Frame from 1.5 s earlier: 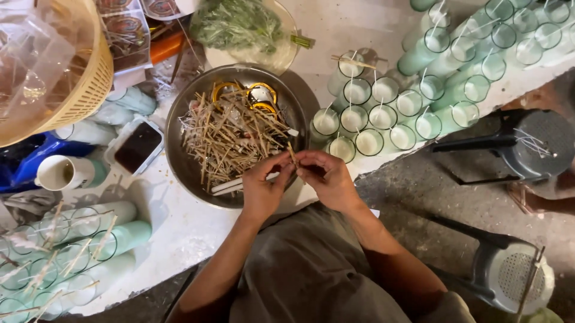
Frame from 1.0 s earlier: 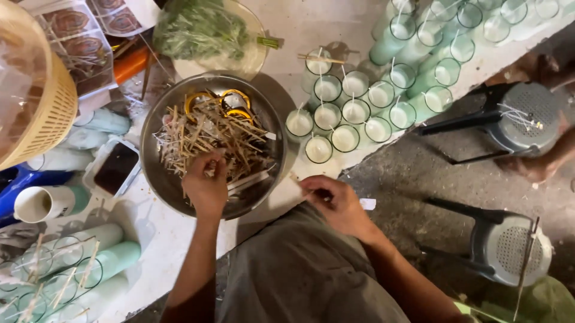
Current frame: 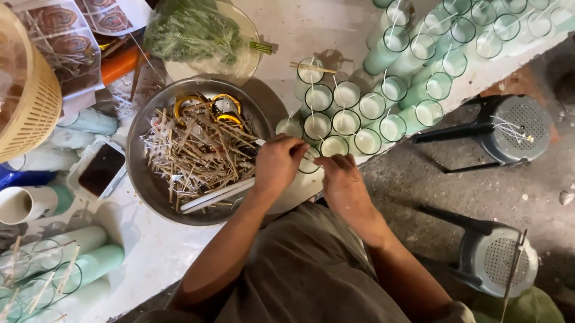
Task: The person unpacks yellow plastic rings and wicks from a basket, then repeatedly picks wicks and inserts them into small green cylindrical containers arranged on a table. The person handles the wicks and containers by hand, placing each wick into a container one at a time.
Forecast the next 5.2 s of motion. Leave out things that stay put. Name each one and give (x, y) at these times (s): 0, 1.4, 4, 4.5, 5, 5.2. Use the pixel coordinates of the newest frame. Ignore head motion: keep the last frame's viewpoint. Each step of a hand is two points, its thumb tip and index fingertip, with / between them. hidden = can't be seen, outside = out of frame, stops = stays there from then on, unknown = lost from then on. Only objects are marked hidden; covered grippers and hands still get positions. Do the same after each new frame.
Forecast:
left hand: (308, 147)/(304, 144) (292, 154)/(293, 148) (161, 223)/(162, 225) (199, 183)/(191, 181) (162, 186)/(150, 185) (168, 193)/(154, 188)
right hand: (329, 175)/(315, 162) (294, 151)/(293, 148) (212, 166)/(217, 164) (228, 207)/(224, 199) (246, 182)/(244, 179) (226, 178)/(235, 175)

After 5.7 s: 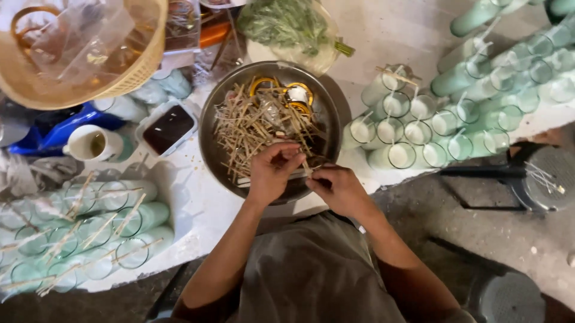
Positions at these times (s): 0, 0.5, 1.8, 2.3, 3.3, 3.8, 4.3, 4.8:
green glass candle: (359, 132) (359, 132) (359, 132) (359, 132) (171, 180) (152, 184) stops
wooden wick-holder stick: (305, 166) (370, 147) (363, 121) (297, 141) (155, 184) (151, 185) stops
wooden wick-holder stick: hidden hidden hidden hidden hidden hidden (297, 142) (329, 135)
left hand: (305, 156)/(296, 144) (362, 141)/(364, 130) (359, 118)/(361, 115) (333, 123)/(326, 119) (133, 179)/(140, 183) (137, 185)/(132, 179) (271, 150)/(269, 141) (327, 126)/(325, 121)
right hand: (308, 178)/(311, 177) (380, 158)/(373, 150) (365, 126)/(365, 123) (362, 142)/(375, 143) (172, 192)/(179, 192) (192, 187)/(195, 185) (302, 144)/(304, 140) (337, 147)/(334, 135)

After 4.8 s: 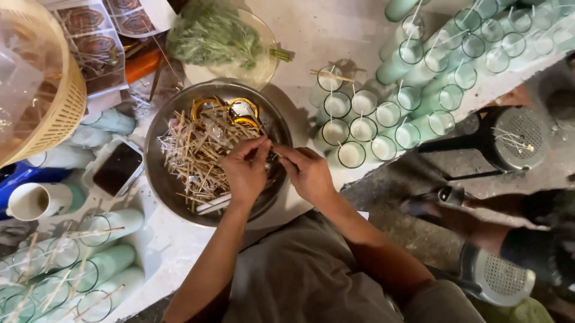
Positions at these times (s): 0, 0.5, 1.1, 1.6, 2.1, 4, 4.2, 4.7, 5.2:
green glass candle: (333, 134) (333, 134) (333, 134) (333, 134) (333, 134) (156, 239) (135, 252) (122, 257) (122, 257)
green glass candle: (327, 83) (327, 83) (327, 83) (327, 83) (327, 83) (327, 83) (326, 85) (325, 89) (313, 70)
wooden wick-holder stick: (270, 147) (254, 142) (367, 117) (363, 130) (329, 119) (144, 244) (126, 257) (117, 259) (117, 259)
left hand: (266, 139)/(264, 134) (247, 150)/(242, 135) (334, 122)/(329, 116) (341, 118)/(336, 118) (328, 121)/(326, 118) outside outside (108, 280)/(112, 288) (176, 285)/(180, 291)
right hand: (281, 157)/(275, 146) (261, 153)/(256, 138) (373, 131)/(368, 121) (369, 138)/(359, 128) (342, 136)/(330, 127) (174, 244)/(177, 241) (155, 261)/(153, 256) (293, 107)/(296, 104) (318, 68)/(321, 68)

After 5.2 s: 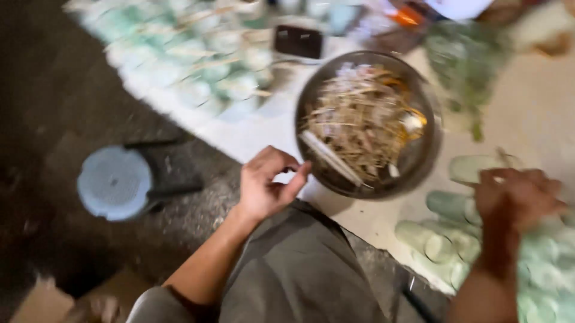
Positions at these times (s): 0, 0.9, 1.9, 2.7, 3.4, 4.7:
green glass candle: (483, 170) (230, 119) (219, 118) stops
green glass candle: (454, 206) (454, 206) (454, 206) (454, 206) (454, 206) (465, 208)
wooden wick-holder stick: hidden hidden (375, 149) (373, 138) (480, 219) hidden
left hand: (304, 166)/(296, 171) (192, 115)/(192, 105) (375, 149)/(376, 136) (368, 140)/(373, 129) (487, 206)/(489, 200) (486, 197)/(478, 186)
right hand: (509, 178)/(512, 181) (216, 128)/(217, 133) (371, 162)/(382, 151) (386, 154)/(382, 146) (473, 237)/(478, 225) (469, 221)/(479, 221)

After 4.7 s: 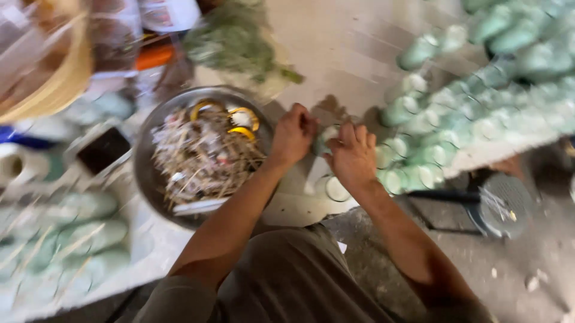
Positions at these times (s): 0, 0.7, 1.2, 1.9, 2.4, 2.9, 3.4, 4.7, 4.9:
steel bowl of sticks: (205, 159) (205, 159) (210, 161) (248, 141) (244, 135) stops
green glass candle: (327, 139) (158, 191) (100, 192) (106, 199) stops
wooden wick-holder stick: hidden (161, 175) (81, 190) (93, 204) stops
wooden wick-holder stick: hidden hidden hidden hidden hidden hidden hidden (355, 195) (332, 180)
left hand: (324, 123)/(313, 120) (145, 252)/(145, 241) (193, 227)/(187, 221) (233, 213)/(226, 206) (223, 202)/(215, 202) (257, 144)/(256, 150) (262, 172)/(252, 174) (322, 184)/(329, 174) (324, 181)/(328, 174)
right hand: (334, 147)/(339, 141) (177, 207)/(173, 192) (102, 209)/(99, 209) (125, 205)/(121, 201) (242, 141)/(243, 135) (264, 147)/(267, 135) (271, 126)/(271, 129) (357, 201)/(349, 190) (339, 202)/(332, 190)

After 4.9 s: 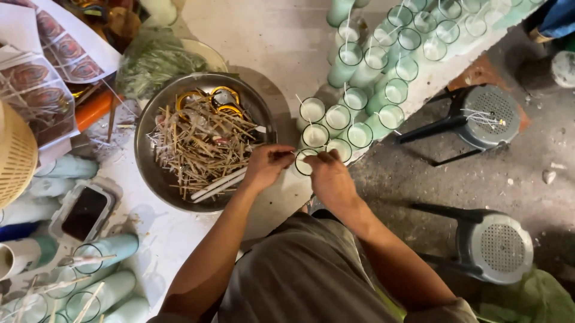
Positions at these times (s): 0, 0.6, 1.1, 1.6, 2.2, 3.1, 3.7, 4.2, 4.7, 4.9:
green glass candle: (306, 162) (306, 162) (307, 163) (309, 161) (194, 237) (127, 280) stops
wooden wick-holder stick: (300, 154) (295, 155) (303, 161) (310, 164) (183, 244) (117, 283) stops
left hand: (295, 159)/(296, 150) (298, 156)/(297, 150) (296, 154)/(288, 148) (251, 190)/(245, 188) outside (168, 275)/(167, 276) (194, 226)/(191, 228) (214, 202)/(205, 196) (220, 172)/(211, 167) (214, 175)/(208, 170)
right hand: (315, 172)/(304, 164) (298, 153)/(295, 149) (306, 175)/(305, 168) (312, 178)/(312, 174) (196, 248)/(206, 250) (223, 167)/(226, 164) (233, 174)/(227, 170) (217, 166)/(215, 153) (232, 188)/(226, 179) (230, 184)/(218, 176)

